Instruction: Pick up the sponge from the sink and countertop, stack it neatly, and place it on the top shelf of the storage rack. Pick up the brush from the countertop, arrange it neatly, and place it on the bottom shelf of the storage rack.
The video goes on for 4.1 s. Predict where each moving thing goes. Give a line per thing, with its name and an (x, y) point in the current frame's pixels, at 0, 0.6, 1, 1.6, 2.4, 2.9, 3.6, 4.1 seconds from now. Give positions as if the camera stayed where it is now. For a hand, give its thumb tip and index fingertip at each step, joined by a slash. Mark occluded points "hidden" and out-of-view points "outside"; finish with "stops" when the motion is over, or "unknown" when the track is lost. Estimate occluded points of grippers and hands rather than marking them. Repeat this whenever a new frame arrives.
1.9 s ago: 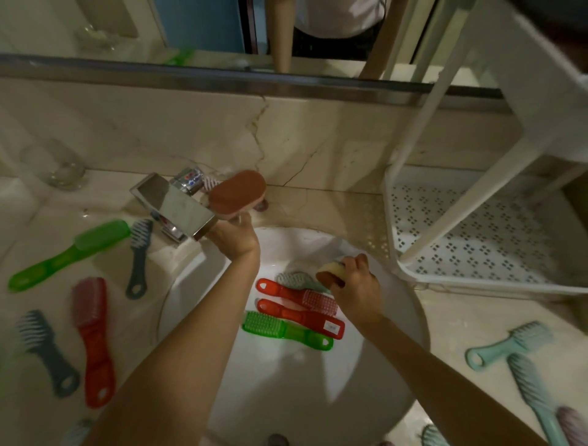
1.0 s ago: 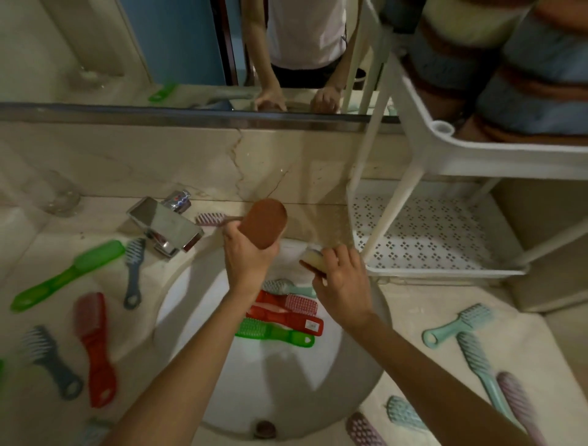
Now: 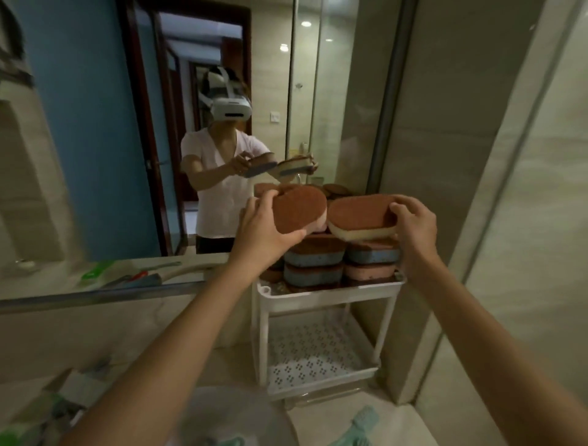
pink sponge with brown top: (300, 211) (323, 222) (321, 231) (325, 231) (327, 232) (327, 230) (318, 230) (318, 230)
yellow sponge with brown top: (365, 217) (368, 227) (361, 230) (358, 232) (360, 232) (360, 229) (376, 222) (376, 222)
left hand: (307, 225)/(279, 185) (334, 233)/(313, 201) (334, 240)/(315, 208) (331, 242)/(327, 210) (324, 242)/(334, 219) (327, 241)/(329, 213) outside outside
right hand: (393, 203)/(386, 195) (402, 213)/(400, 216) (364, 227)/(374, 205) (367, 244)/(361, 219) (370, 245)/(364, 221) (365, 252)/(362, 221) outside outside

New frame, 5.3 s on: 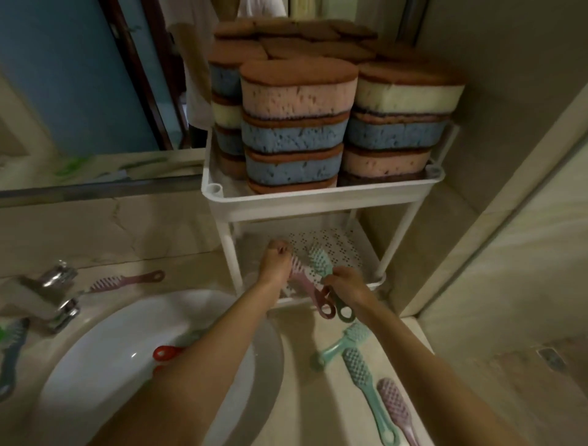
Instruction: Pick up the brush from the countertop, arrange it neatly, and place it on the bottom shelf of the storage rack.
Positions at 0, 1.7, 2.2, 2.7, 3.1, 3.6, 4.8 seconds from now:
small pink brush: (311, 288) (251, 255) (252, 250) (252, 249) (253, 256) stops
small mint green brush: (331, 283) (268, 252) (269, 251) (267, 249) (269, 253) stops
small pink brush: (399, 411) hidden hidden hidden hidden (403, 416) (370, 340)
small mint green brush: (370, 394) (370, 394) (370, 394) (370, 394) (370, 394) (370, 394) (318, 314)
left hand: (284, 250)/(291, 246) (264, 267)/(254, 257) (258, 266)/(251, 254) (260, 259)/(255, 257) (288, 287)/(288, 273) (332, 369)/(327, 345) (313, 338)/(318, 333)
right hand: (325, 281)/(324, 285) (271, 267)/(265, 262) (274, 274)/(267, 269) (277, 262)/(267, 258) (333, 304)/(321, 282) (388, 410)/(403, 398) (377, 349)/(372, 351)

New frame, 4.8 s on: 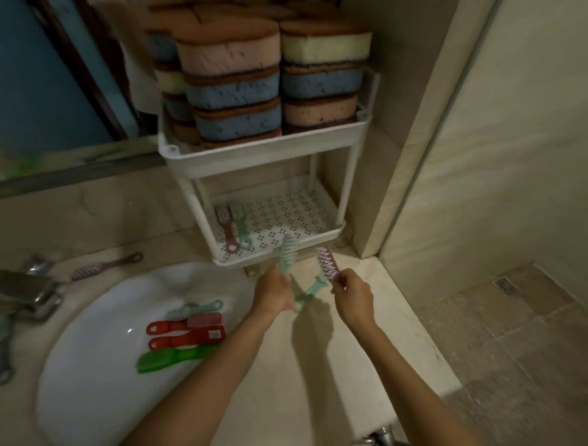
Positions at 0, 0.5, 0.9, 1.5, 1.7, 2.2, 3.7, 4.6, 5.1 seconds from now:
small pink brush: (333, 271) (275, 223) (256, 223) (250, 211) (251, 216) stops
small mint green brush: (287, 259) (235, 217) (235, 218) (276, 213) (283, 220) (269, 220) (266, 213) stops
small mint green brush: (311, 292) (311, 292) (311, 292) (311, 292) (311, 292) (311, 292) (279, 300) (154, 250) (169, 261)
left hand: (286, 280)/(290, 277) (237, 231)/(235, 228) (235, 230)/(242, 229) (258, 217)/(266, 220) (262, 235)/(261, 225) (266, 241)/(259, 211) (221, 318)/(230, 303) (128, 266)/(129, 251) (121, 279)/(134, 264)
right hand: (340, 280)/(336, 283) (271, 213)/(277, 210) (251, 214)/(258, 210) (276, 203)/(275, 199) (280, 210)/(284, 203) (271, 205)/(267, 208) (288, 309)/(293, 309) (172, 264)/(168, 265) (182, 275)/(183, 279)

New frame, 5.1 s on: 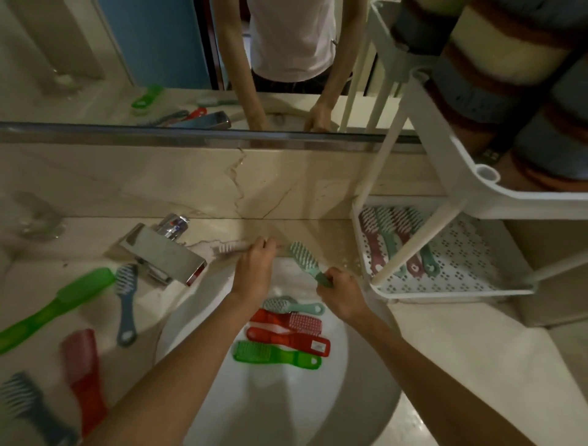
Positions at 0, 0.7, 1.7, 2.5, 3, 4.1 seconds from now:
small mint green brush: (312, 266) (483, 360) (475, 236) (457, 236) (454, 238) hidden
small pink brush: (241, 246) (466, 378) (442, 233) (440, 239) (442, 239) hidden
left hand: (255, 268)/(269, 255) (489, 415)/(476, 400) (456, 268)/(446, 263) (449, 275)/(448, 238) (451, 262)/(442, 243) (246, 386)/(250, 387)
right hand: (321, 286)/(321, 290) (492, 387)/(492, 390) (472, 243)/(476, 239) (468, 245)/(461, 227) (468, 246)/(467, 233) (306, 317)/(304, 310)

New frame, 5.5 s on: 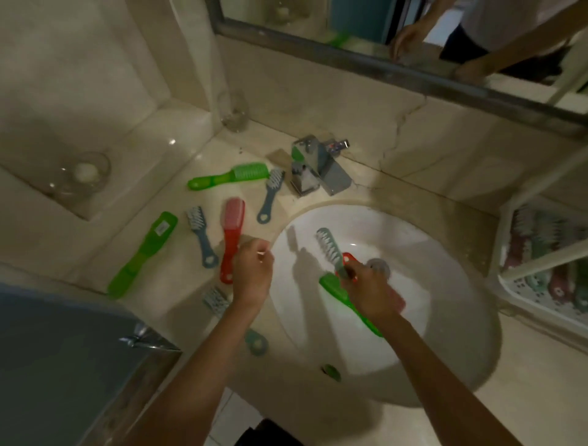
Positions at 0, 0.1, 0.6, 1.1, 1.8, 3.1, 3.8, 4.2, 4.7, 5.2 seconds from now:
small mint green brush: (333, 253) (312, 253) (275, 249) (330, 249) outside outside outside outside outside outside
small blue brush: (202, 236) (202, 236) (216, 226) (235, 223) outside outside outside outside outside outside
left hand: (263, 251)/(267, 246) (223, 249)/(226, 244) (214, 250)/(197, 238) (223, 243)/(226, 230) outside outside outside outside outside outside
right hand: (340, 270)/(341, 276) (321, 271)/(320, 279) (285, 266)/(287, 267) (338, 272)/(340, 271) outside outside outside outside outside outside

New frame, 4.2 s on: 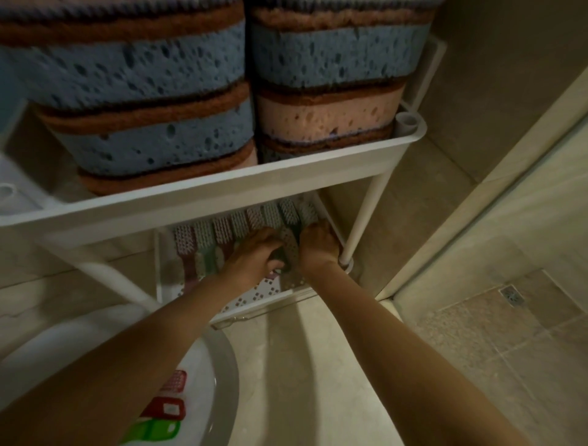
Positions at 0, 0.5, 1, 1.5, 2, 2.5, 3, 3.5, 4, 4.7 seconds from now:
left hand: (282, 261)/(283, 241) (287, 263)/(292, 240) (292, 260)/(303, 237) (292, 260)/(305, 237) (229, 257)/(241, 250) outside outside outside outside outside
right hand: (311, 237)/(312, 231) (307, 246)/(314, 232) (313, 245)/(318, 233) (311, 243)/(316, 223) (282, 282)/(274, 260) outside outside outside outside outside

